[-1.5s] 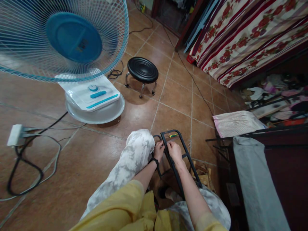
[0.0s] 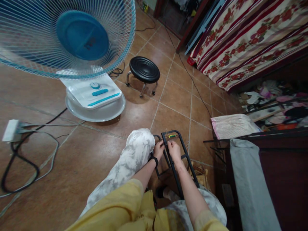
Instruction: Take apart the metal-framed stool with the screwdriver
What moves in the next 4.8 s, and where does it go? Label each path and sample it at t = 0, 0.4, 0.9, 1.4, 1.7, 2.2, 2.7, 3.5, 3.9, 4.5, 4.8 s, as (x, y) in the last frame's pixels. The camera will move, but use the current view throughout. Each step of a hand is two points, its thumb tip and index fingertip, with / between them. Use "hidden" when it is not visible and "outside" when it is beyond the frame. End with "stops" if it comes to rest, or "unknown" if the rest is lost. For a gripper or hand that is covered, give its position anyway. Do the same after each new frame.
left hand: (164, 146)/(166, 140) (164, 145)/(166, 141) (164, 146)/(167, 141) (164, 145)/(166, 140) (164, 146)/(165, 140) (164, 147)/(166, 140) (164, 147)/(161, 136) (164, 146)/(160, 136) stops

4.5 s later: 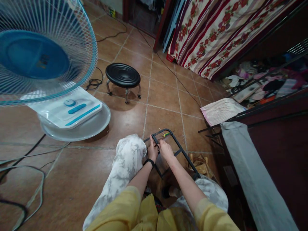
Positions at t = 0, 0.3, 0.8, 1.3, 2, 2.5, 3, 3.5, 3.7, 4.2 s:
black metal-framed stool: (172, 157) (172, 156) (172, 156) (172, 156) (173, 155) (172, 155) (172, 152) (176, 156) (178, 157) (179, 157)
left hand: (158, 147)/(150, 137) (158, 147)/(150, 137) (158, 147)/(150, 137) (158, 146)/(150, 137) (159, 146)/(151, 136) (157, 145)/(155, 137) (164, 160)/(164, 156) (188, 192)/(187, 188) (190, 188)/(188, 188) (190, 185)/(184, 188)
right hand: (159, 144)/(160, 145) (159, 144)/(160, 144) (159, 145)/(160, 144) (160, 145)/(160, 145) (166, 145)/(166, 145) (180, 180)/(181, 174) (181, 182)/(179, 178) (188, 181)/(186, 175) (191, 180)/(188, 175) (198, 179)/(192, 175)

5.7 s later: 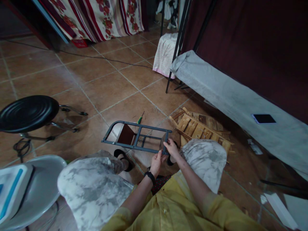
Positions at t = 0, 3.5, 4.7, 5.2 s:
right hand: (165, 143)/(165, 139) (163, 117)/(163, 118) (170, 127)/(171, 128) (168, 128)/(169, 129)

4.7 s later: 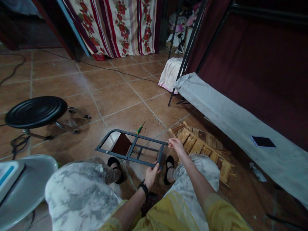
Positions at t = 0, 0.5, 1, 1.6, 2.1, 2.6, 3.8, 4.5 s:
right hand: (169, 139)/(170, 141) (166, 140)/(167, 142) (169, 140)/(170, 142) (165, 142)/(164, 143) (165, 143)/(165, 144) (164, 142)/(166, 145) (162, 143)/(163, 145) (162, 144)/(165, 143)

